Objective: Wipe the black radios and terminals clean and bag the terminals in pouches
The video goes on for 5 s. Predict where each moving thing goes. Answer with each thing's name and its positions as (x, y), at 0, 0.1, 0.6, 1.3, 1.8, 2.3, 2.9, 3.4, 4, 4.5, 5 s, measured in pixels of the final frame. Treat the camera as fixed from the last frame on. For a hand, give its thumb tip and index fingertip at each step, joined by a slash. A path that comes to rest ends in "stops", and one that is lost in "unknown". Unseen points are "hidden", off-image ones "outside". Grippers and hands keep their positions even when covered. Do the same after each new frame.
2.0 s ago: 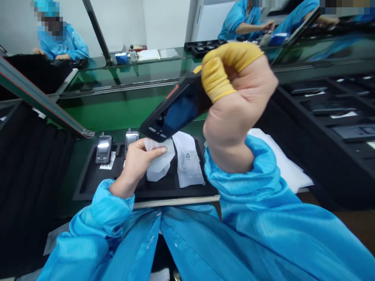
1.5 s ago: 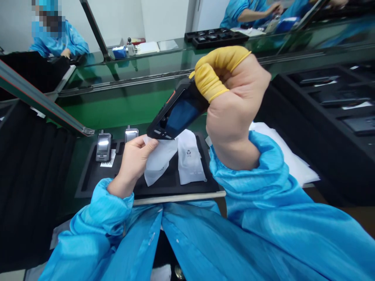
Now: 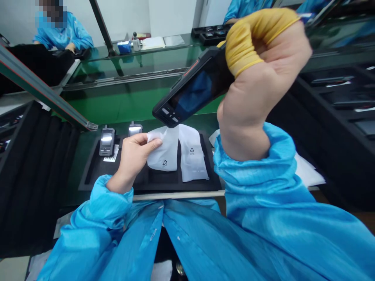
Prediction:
black handheld terminal: (192, 89) (187, 91) (179, 110) hidden hidden hidden hidden hidden hidden hidden hidden
white pouch with recycling logo: (163, 150) (165, 149) (165, 149) (169, 143) (164, 151) (154, 156) stops
white pouch with recycling logo: hidden hidden hidden hidden hidden (275, 149) (237, 121) (142, 136) (117, 150) (96, 125) (92, 162)
left hand: (164, 140)/(159, 139) (167, 141)/(161, 140) (162, 134)/(162, 140) (168, 126)/(166, 142) (162, 119)/(160, 125) (171, 125)/(165, 115) (177, 136)/(183, 122) (138, 131)/(137, 141) (122, 143)/(119, 146) (92, 151)/(127, 139) (65, 143)/(80, 149)
right hand: (232, 18)/(233, 35) (220, 28)/(225, 36) (184, 73)/(192, 76) (191, 115)/(190, 108) (291, 104)/(294, 93) (281, 148)/(285, 148) (258, 109)/(258, 109) (142, 136)/(143, 136) (106, 141)/(127, 134) (105, 112)/(121, 113) (136, 121)/(135, 121)

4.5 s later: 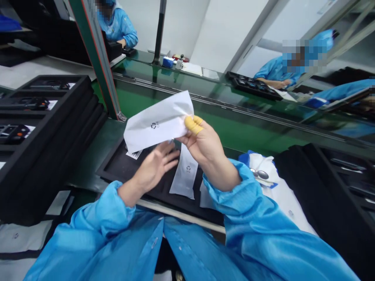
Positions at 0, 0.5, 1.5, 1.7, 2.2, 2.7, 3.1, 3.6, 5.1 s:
black handheld terminal: (168, 141) (168, 141) (195, 122) (199, 123) (200, 121) (220, 124) (218, 126) (210, 125) (229, 126)
white pouch with recycling logo: (158, 123) (139, 154) (160, 161) (162, 161) (160, 159) (164, 160) (165, 159) hidden (158, 149)
left hand: (160, 147)/(175, 145) (130, 128)/(129, 136) (171, 151)/(163, 151) (173, 152)/(164, 155) (175, 145)/(161, 151) (179, 144)/(171, 138) (182, 144)/(169, 135) unknown
right hand: (180, 116)/(183, 121) (174, 129)/(172, 128) (219, 88)/(207, 91) (227, 84)/(214, 87) (225, 86)/(212, 88) (249, 80)/(232, 87) (228, 88)/(222, 97) (219, 85)/(211, 97) (239, 82)/(232, 99)

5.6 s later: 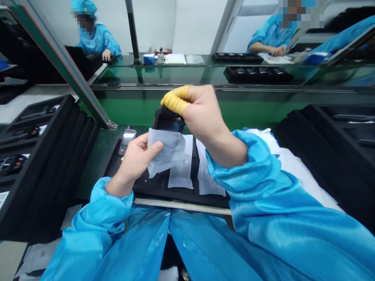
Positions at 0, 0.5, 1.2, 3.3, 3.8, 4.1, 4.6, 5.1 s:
black handheld terminal: (169, 126) (170, 139) hidden hidden hidden hidden hidden hidden
white pouch with recycling logo: (166, 151) (161, 154) (150, 135) (158, 159) stops
white pouch with recycling logo: hidden hidden hidden (301, 176) (262, 140) (213, 147) (132, 159) (116, 134)
left hand: (164, 141)/(164, 139) (158, 129)/(165, 128) (152, 122)/(149, 106) unknown
right hand: (159, 92)/(162, 106) (162, 124)/(160, 126) (153, 146)/(155, 141) (321, 164)/(322, 165) (255, 130)/(256, 128) unknown

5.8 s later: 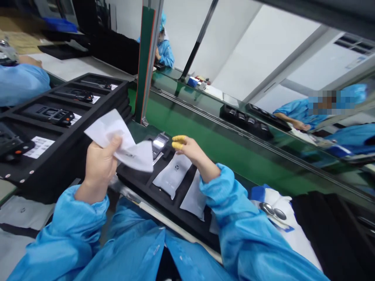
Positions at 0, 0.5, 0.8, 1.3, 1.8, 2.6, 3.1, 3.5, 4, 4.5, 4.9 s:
black handheld terminal: (160, 144) (162, 141) (184, 125) (202, 132) (210, 140) hidden hidden (208, 137) (219, 135) (210, 141) (204, 146)
white pouch with recycling logo: (120, 141) (142, 161) (148, 168) (174, 177) (175, 176) (178, 176) (180, 179) (186, 185) (184, 180) (186, 180) (192, 176)
left hand: (123, 132)/(116, 129) (148, 148)/(139, 155) (156, 152)/(148, 154) (177, 154)/(169, 153) (178, 152)/(170, 152) (183, 155)/(171, 158) (179, 153)/(171, 156) (191, 166)/(179, 168) (188, 163)/(177, 159) (188, 158)/(179, 153) (196, 161)/(186, 144)
right hand: (170, 144)/(169, 141) (162, 129)/(162, 134) (203, 107)/(195, 109) (249, 103)/(223, 96) (240, 110)/(217, 110) unknown

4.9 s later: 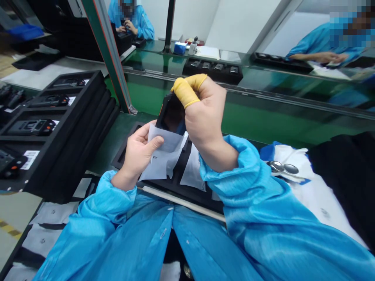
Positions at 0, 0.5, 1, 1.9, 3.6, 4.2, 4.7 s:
black handheld terminal: (173, 119) (173, 128) (185, 118) (179, 123) hidden hidden hidden
white pouch with recycling logo: (161, 152) (164, 157) (167, 160) (169, 131) (145, 143) stops
black foam tray of four bagged terminals: (50, 227) (50, 227) (50, 227) (50, 227) (50, 227) (51, 227) (57, 223)
left hand: (166, 136)/(161, 121) (175, 131)/(170, 122) (181, 140)/(175, 140) (171, 113)/(177, 106) (105, 199)/(102, 196) (24, 235)/(17, 241) (26, 241)/(19, 245)
right hand: (177, 78)/(175, 93) (171, 94)/(173, 106) (189, 81)/(190, 102) (190, 112)/(190, 104) (190, 226)/(184, 220) (118, 233)/(123, 228) (124, 224)/(124, 224)

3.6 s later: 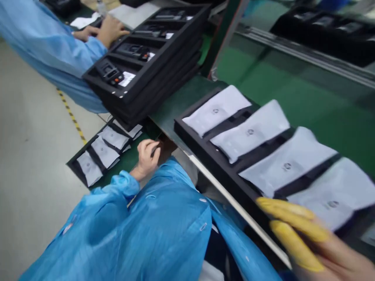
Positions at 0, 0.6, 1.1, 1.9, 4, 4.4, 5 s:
black foam tray: (267, 156) (267, 156) (267, 156) (267, 156) (267, 156) (267, 156) (272, 136)
black foam tray of four bagged terminals: (105, 150) (109, 144) (111, 144) (123, 145) outside outside outside
left hand: (156, 144)/(154, 141) (94, 139)/(90, 140) (94, 144)/(90, 144) (127, 160)/(128, 165) unknown
right hand: (270, 216)/(266, 205) (155, 175)/(157, 175) (158, 172)/(157, 173) (153, 159)/(151, 165) outside outside outside

